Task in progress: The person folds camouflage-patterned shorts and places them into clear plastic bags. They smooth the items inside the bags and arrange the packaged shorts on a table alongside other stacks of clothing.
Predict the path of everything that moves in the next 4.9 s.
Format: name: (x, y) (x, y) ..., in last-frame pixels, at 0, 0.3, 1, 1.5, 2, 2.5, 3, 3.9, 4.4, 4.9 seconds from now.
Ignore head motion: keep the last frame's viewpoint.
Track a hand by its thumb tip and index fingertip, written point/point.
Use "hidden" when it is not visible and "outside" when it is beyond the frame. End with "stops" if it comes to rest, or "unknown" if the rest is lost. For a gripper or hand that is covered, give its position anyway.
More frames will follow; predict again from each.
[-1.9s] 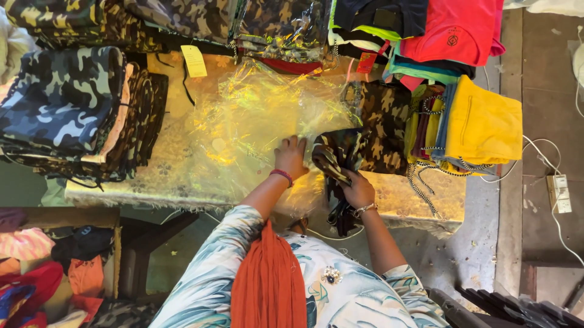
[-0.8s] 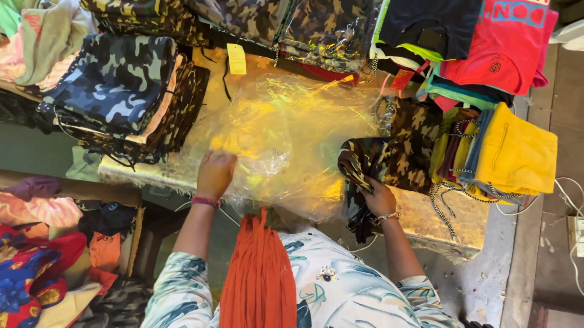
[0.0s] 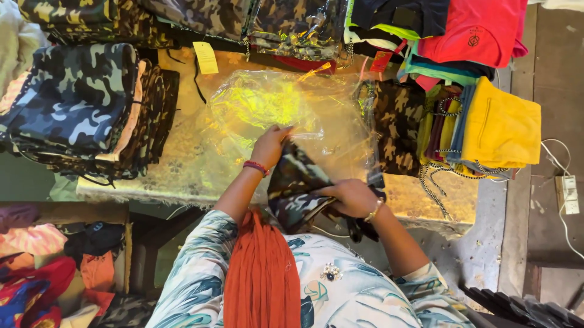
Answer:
green camouflage shorts: (315, 191) (325, 181) (324, 155) (328, 157) (332, 150) (323, 140) (310, 124) (301, 150) (301, 152) (303, 144)
clear plastic bag: (292, 128) (284, 131) (316, 126) (331, 124) (330, 133) (319, 130) (312, 126) (301, 141) stops
left hand: (288, 137)/(292, 128) (282, 143)/(290, 130) (320, 145)/(325, 131) (284, 149)/(280, 125) (305, 174)/(302, 167) (312, 183)/(299, 157) (309, 193)/(309, 187) (252, 134)/(248, 127) (253, 136)/(240, 124) (254, 132)/(235, 123)
right hand: (333, 204)/(317, 192) (329, 185)/(325, 172) (328, 167)/(327, 149) (335, 149)/(331, 149) (346, 137)/(339, 151) (317, 155)/(319, 139) (315, 139)/(319, 127) (301, 122)/(295, 104) (302, 131)/(297, 121) (288, 131)/(291, 106)

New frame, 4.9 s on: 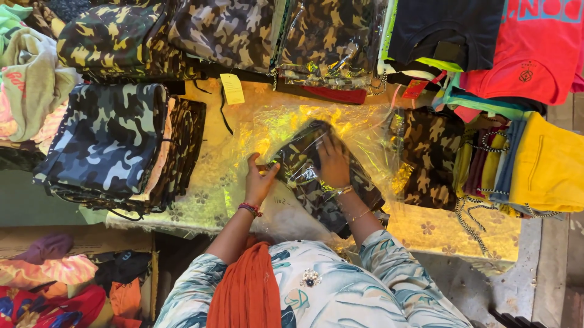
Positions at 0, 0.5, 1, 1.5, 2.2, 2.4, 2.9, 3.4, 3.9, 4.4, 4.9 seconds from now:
green camouflage shorts: (327, 176) (321, 171) (316, 168) (303, 153) (303, 154) (305, 158) (317, 179) (317, 179) (350, 167) outside (324, 18)
clear plastic bag: (327, 173) (321, 170) (316, 168) (305, 159) (306, 163) (307, 166) (317, 188) (317, 183) (350, 167) (335, 1) (324, 20)
left hand: (276, 165)/(256, 154) (274, 166)/(260, 155) (276, 157)/(259, 140) (292, 188)/(271, 168) (300, 204)/(284, 184) (299, 200)/(275, 182) (263, 196)/(239, 178) (278, 191)/(268, 177) (271, 182)/(273, 178) (271, 185)/(274, 180) (275, 189)/(276, 182)
right hand: (311, 164)/(314, 139) (292, 164)/(309, 130) (295, 182)/(289, 163) (305, 197)/(309, 169) (334, 211)/(329, 191) (337, 218)/(335, 205) (339, 192)/(341, 180) (360, 169)/(367, 159) (359, 156)/(354, 147) (347, 36)/(360, 31) (314, 69)/(306, 72)

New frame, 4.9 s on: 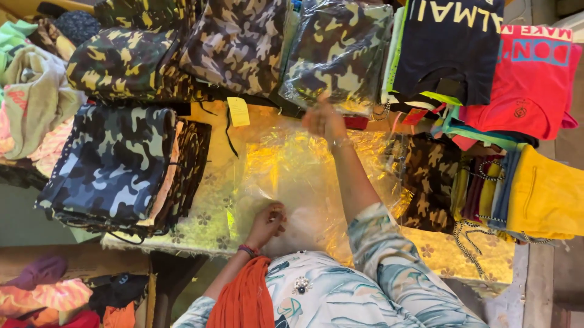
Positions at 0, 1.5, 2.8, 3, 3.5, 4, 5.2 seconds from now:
brown camouflage shorts: (237, 46) (237, 46) (237, 46) (237, 46) (242, 28) (257, 16) (328, 179)
left hand: (282, 215)/(282, 207) (301, 101)/(303, 79) (260, 111)/(252, 97) (265, 116)/(260, 103) (247, 63)/(246, 55) (234, 35)/(234, 13) (323, 233)/(329, 215)
right hand: (326, 101)/(317, 103) (366, 111)/(371, 102) (345, 197)/(352, 176) (347, 193)/(352, 180) (340, 217)/(341, 203) (341, 214)/(341, 202) (378, 183)/(354, 182)

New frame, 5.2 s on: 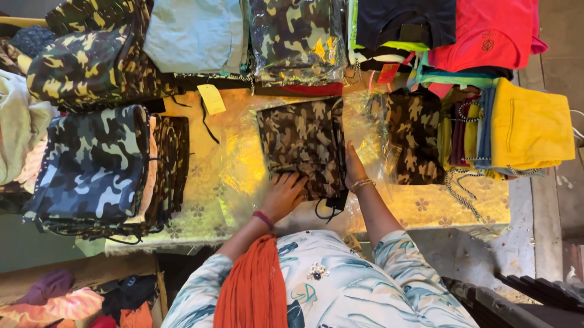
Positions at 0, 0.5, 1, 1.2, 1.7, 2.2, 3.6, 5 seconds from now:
brown camouflage shorts: (303, 148) (305, 151) (306, 154) (307, 155) (340, 156) (366, 163) (376, 163) (380, 179)
left hand: (303, 198)/(305, 179) (309, 201)/(305, 186) (296, 180)/(285, 174) (301, 183)/(288, 175) (317, 207)/(300, 181) (311, 198)/(285, 169) (240, 164)/(242, 159) (297, 193)/(296, 184)
right hand: (350, 140)/(329, 145) (326, 154)/(326, 144) (316, 167)/(317, 148) (312, 168)/(316, 160) (334, 162)/(341, 152) (363, 163)/(368, 154) (375, 165)/(377, 158) (375, 188)/(387, 186)

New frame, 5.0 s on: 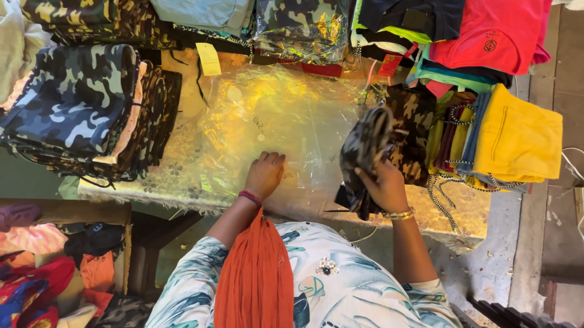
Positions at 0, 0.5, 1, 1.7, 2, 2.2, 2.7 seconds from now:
brown camouflage shorts: (365, 162) (328, 197) (337, 186) (316, 151) (299, 154) (301, 152) (304, 141)
clear plastic bag: (278, 141) (277, 130) (282, 127) (299, 143) (302, 143) (306, 141) (305, 131)
left hand: (282, 167)/(283, 158) (292, 150)/(294, 145) (305, 157)/(310, 147) (331, 178)/(340, 161) (327, 186)/(334, 174) (327, 190)/(334, 175) (327, 192)/(341, 175)
right hand: (359, 171)/(372, 172) (341, 212)/(329, 198) (351, 191)/(343, 175) (322, 168)/(322, 157) (316, 168)/(316, 149) (321, 169)/(319, 144) (282, 149)/(291, 117)

